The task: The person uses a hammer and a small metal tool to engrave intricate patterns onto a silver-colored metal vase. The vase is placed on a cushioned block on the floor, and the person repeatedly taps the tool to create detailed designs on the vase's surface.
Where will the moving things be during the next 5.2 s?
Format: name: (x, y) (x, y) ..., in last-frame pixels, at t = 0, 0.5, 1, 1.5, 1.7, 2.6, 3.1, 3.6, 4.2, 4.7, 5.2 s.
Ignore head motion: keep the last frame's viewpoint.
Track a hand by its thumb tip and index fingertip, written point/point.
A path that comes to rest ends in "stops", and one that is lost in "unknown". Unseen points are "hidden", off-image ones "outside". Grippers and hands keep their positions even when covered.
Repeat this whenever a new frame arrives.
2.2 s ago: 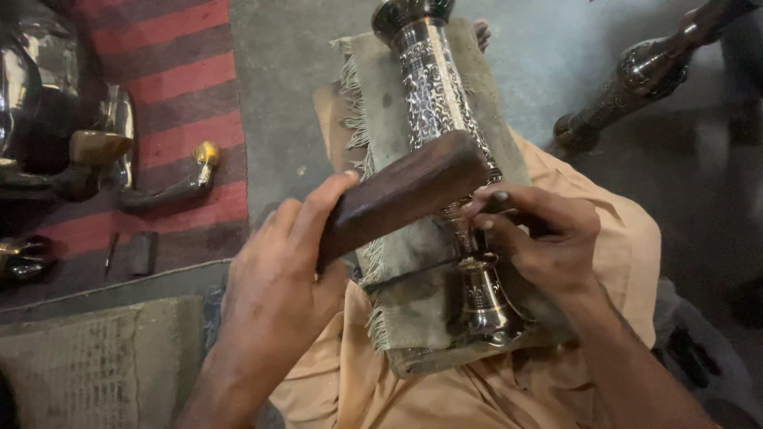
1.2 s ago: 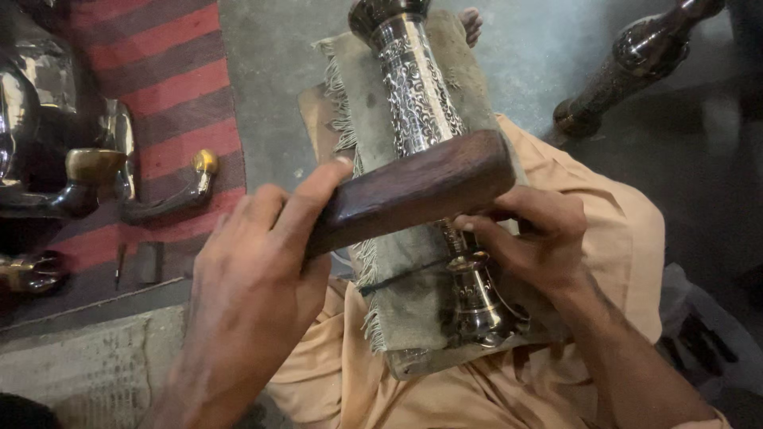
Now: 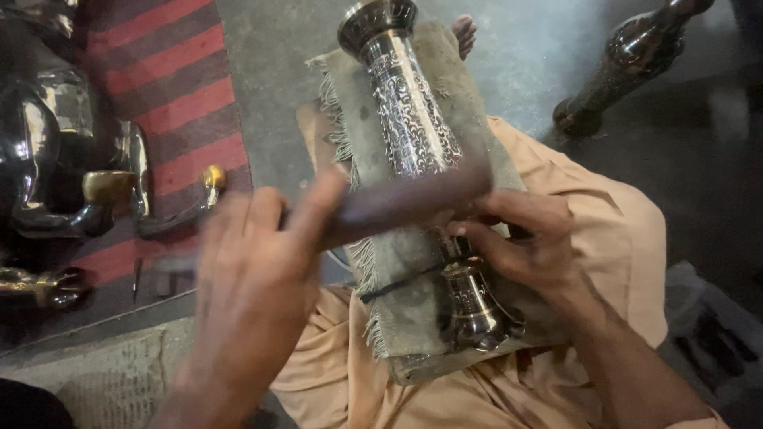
dark wooden mallet stick: (334, 223) (317, 217) (363, 197) (393, 177) (339, 180) (356, 194) (349, 189) (380, 175) (337, 265) (311, 293) (306, 285)
small metal engraving chisel: (467, 213) (466, 209) (481, 205) (483, 208) (485, 204) hidden hidden (481, 206) (521, 187) (522, 194) (426, 229)
left hand: (307, 228)/(335, 173) (288, 224)/(332, 164) (326, 243)/(352, 154) (325, 202)/(387, 129) (315, 188)/(372, 123) (323, 201)/(377, 141) (326, 203)/(380, 133) (323, 190)/(387, 127) (351, 296)/(336, 242) (527, 345)/(533, 333) (344, 284)/(315, 246)
right hand: (462, 225)/(458, 210) (463, 228)/(458, 207) (477, 215)/(474, 197) (475, 221)/(473, 204) (476, 217)/(472, 199) (477, 225)/(478, 211) (476, 222)/(473, 210) (479, 219)/(474, 198) (516, 194)/(518, 166) (520, 193)/(523, 171) (430, 245)/(414, 214)

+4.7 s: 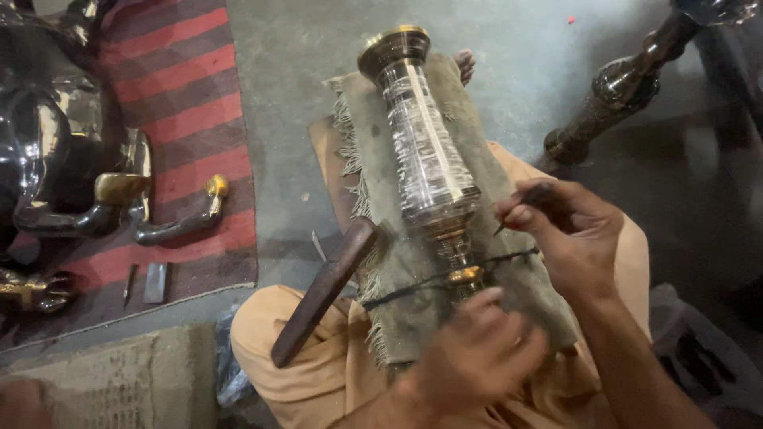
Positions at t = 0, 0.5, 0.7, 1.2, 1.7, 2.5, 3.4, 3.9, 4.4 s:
dark wooden mallet stick: (323, 292) (319, 285) (325, 286) (312, 278) (317, 276) (324, 267) (317, 267) (330, 238) (321, 232)
small metal engraving chisel: (520, 207) (435, 234) (432, 234) hidden hidden hidden hidden (449, 223) (453, 224)
left hand: (524, 345)/(530, 333) (353, 286)/(329, 249) (332, 309)/(322, 276) (306, 295)/(298, 235) (315, 309)/(292, 236) (312, 291)/(306, 233) (306, 286)/(313, 223) (328, 282)/(309, 194) (295, 257)/(321, 184)
right hand: (518, 207)/(521, 187) (438, 249)/(425, 220) (434, 247)/(421, 219) (433, 249)/(417, 222) (427, 247)/(418, 226) (434, 246)/(426, 230) (441, 243)/(426, 220) (451, 237)/(442, 211) (450, 235)/(444, 209)

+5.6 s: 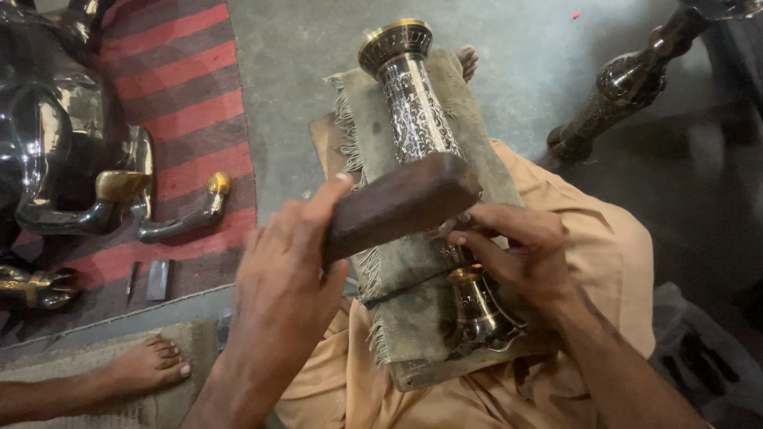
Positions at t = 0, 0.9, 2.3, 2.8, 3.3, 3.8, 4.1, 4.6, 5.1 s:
dark wooden mallet stick: (364, 224) (371, 223) (419, 184) (372, 197) (382, 190) (408, 176) (333, 221) (326, 283) (326, 283)
small metal engraving chisel: (460, 225) (484, 213) (483, 216) (481, 215) (480, 213) (479, 212) (516, 194) (505, 195) (484, 209)
left hand: (323, 250)/(351, 187) (338, 262)/(355, 179) (371, 226)/(409, 142) (355, 211)/(401, 149) (363, 215)/(392, 141) (355, 192)/(408, 135) (319, 261)/(319, 200) (472, 317)/(475, 303) (520, 338)/(538, 321)
right hand: (463, 235)/(458, 222) (478, 227)/(477, 200) (480, 230)/(479, 211) (479, 229)/(481, 214) (479, 229)/(480, 214) (479, 229)/(476, 203) (512, 201)/(507, 182) (504, 199)/(504, 173) (479, 225)/(474, 199)

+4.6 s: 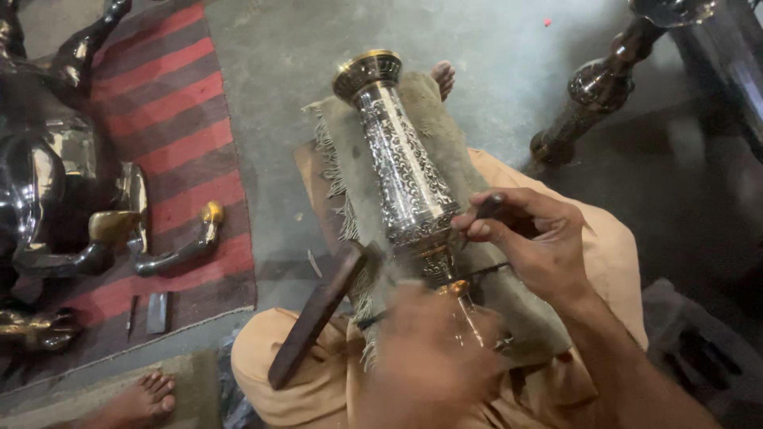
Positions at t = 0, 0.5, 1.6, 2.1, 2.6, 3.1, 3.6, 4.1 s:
dark wooden mallet stick: (317, 315) (317, 315) (308, 307) (306, 302) (300, 302) (294, 297) (301, 284) (305, 287)
small metal engraving chisel: (479, 218) (460, 234) hidden hidden hidden hidden hidden hidden
left hand: (458, 341)/(460, 325) (505, 360)/(520, 342) (292, 335)/(285, 274) (299, 342)/(274, 272) (283, 313)/(276, 270) (278, 303)/(269, 261) (295, 314)/(258, 261) (284, 309)/(287, 252)
right hand: (479, 222)/(476, 197) (456, 249)/(450, 225) (413, 268)/(397, 249) (406, 268)/(401, 255) (415, 262)/(401, 249) (417, 263)/(406, 250) (410, 266)/(404, 246) (421, 261)/(407, 244)

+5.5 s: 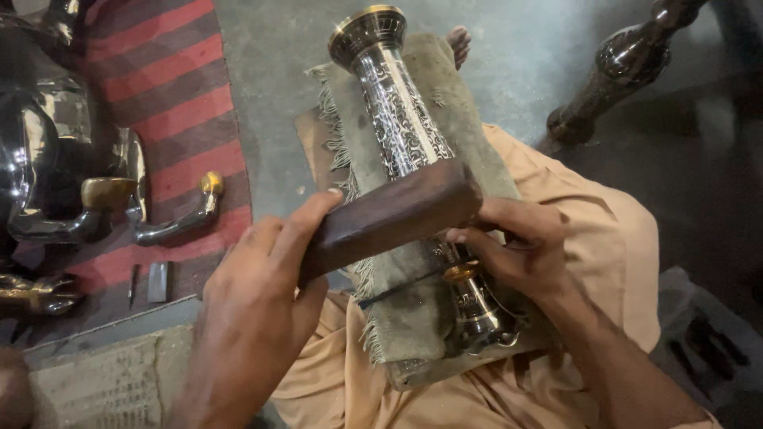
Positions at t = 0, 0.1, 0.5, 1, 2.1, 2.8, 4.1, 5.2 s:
dark wooden mallet stick: (355, 232) (356, 225) (344, 227) (347, 223) (318, 221) (403, 186) (362, 203) (365, 186)
small metal engraving chisel: hidden (462, 222) hidden hidden (477, 206) (477, 208) hidden hidden
left hand: (318, 282)/(325, 196) (322, 277)/(323, 185) (306, 236)/(332, 186) (313, 226)/(339, 174) (369, 252)/(341, 197) (355, 252)/(382, 142) (322, 209)/(376, 153) (333, 194)/(385, 141)
right hand: (458, 231)/(457, 214) (458, 232)/(456, 216) (459, 234)/(458, 217) (460, 227)/(455, 211) (471, 221)/(470, 189) (474, 224)/(470, 204) (472, 225)/(477, 216) (476, 225)/(473, 213)

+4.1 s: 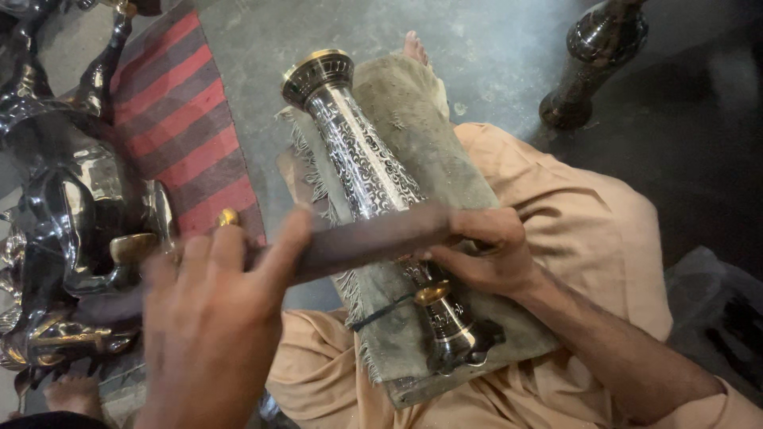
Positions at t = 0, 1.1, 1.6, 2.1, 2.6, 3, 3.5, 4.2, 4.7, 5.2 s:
dark wooden mallet stick: (286, 262) (283, 249) (285, 245) (323, 313) (304, 339) (304, 339) (310, 329) (265, 305) (277, 307) (272, 299)
small metal engraving chisel: hidden hidden hidden (466, 203) (464, 207) (429, 234) (393, 254) hidden hidden hidden
left hand: (260, 268)/(299, 211) (266, 255)/(302, 201) (260, 249)/(298, 188) (323, 344)/(311, 289) (514, 341)/(516, 321) (483, 358)/(486, 356) (321, 344)/(317, 311) (238, 326)/(247, 267) (271, 343)/(248, 267) (258, 326)/(235, 267)
right hand: (430, 249)/(431, 241) (431, 250)/(426, 240) (430, 253)/(419, 237) (465, 215)/(461, 191) (462, 212)/(458, 189) (425, 252)/(413, 229) (395, 267)/(380, 239) (398, 271)/(389, 250) (405, 265)/(397, 248) (397, 267)/(393, 257)

